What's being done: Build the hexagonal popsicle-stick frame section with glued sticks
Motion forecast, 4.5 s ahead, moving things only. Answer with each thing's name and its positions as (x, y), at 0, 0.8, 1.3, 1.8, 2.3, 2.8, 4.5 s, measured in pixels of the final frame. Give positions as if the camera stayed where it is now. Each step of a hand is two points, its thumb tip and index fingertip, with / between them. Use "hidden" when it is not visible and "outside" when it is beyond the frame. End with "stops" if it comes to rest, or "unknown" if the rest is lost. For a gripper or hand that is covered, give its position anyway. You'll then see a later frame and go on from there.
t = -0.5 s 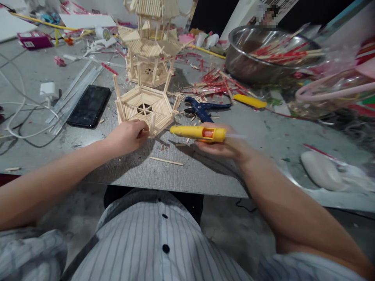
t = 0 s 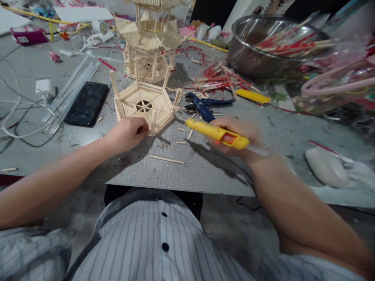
yellow hot glue gun: (218, 134) (236, 124) (249, 118) (247, 124) (244, 129) stops
short wooden stick: (181, 143) (177, 142) (174, 141) (180, 139) (182, 135) stops
left hand: (143, 132)/(146, 135) (181, 146)/(181, 146) (169, 141)/(172, 144) (175, 144)/(183, 140) (176, 140)/(175, 148) stops
right hand: (205, 139)/(207, 133) (216, 128)/(224, 125) (221, 129)/(219, 126) unknown

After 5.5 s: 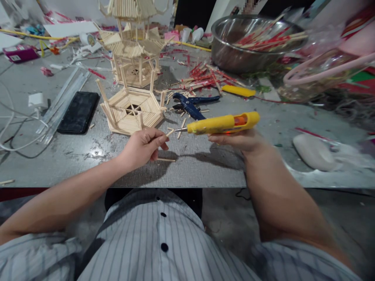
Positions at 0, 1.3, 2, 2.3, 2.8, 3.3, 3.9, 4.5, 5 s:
yellow hot glue gun: (224, 124) hidden (252, 118) stops
short wooden stick: (169, 133) (168, 132) (162, 127) (163, 129) (166, 131) (128, 110) (132, 120) (138, 129) (140, 131)
left hand: (167, 139)/(165, 147) (169, 137)/(165, 143) (166, 131)/(160, 137) (165, 134)/(159, 139) (160, 137)/(158, 143) (129, 114)/(126, 120) (131, 122)/(130, 127) (136, 132)/(140, 129) (136, 134)/(143, 132)

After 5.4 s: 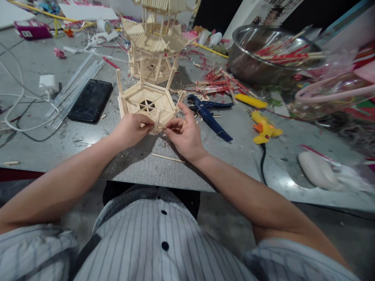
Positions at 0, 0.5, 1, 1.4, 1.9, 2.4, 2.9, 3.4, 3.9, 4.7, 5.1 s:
right hand: (160, 129)/(174, 102) (160, 130)/(170, 112) (160, 130)/(170, 116) (160, 130)/(169, 117) (160, 130)/(170, 117) (161, 129)/(170, 120) (161, 130)/(169, 119) (161, 132)/(169, 119) (160, 129)/(169, 121) (160, 129)/(170, 123) (160, 130)/(170, 124)

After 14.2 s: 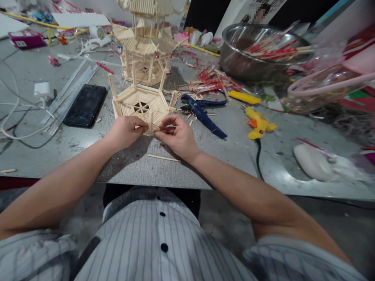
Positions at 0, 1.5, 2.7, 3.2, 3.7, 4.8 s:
yellow hot glue gun: (260, 124) (260, 124) (260, 124) hidden hidden (254, 115)
long wooden stick: (164, 158) (162, 158) (194, 115) (185, 129) (182, 125) (185, 125)
left hand: (144, 128)/(149, 130) (147, 135)/(143, 127) (201, 122)/(201, 126) (188, 138)/(190, 137) (185, 131)/(184, 140) (182, 132)/(182, 142)
right hand: (154, 134)/(163, 126) (160, 156)/(162, 148) (200, 123)/(191, 128) unknown

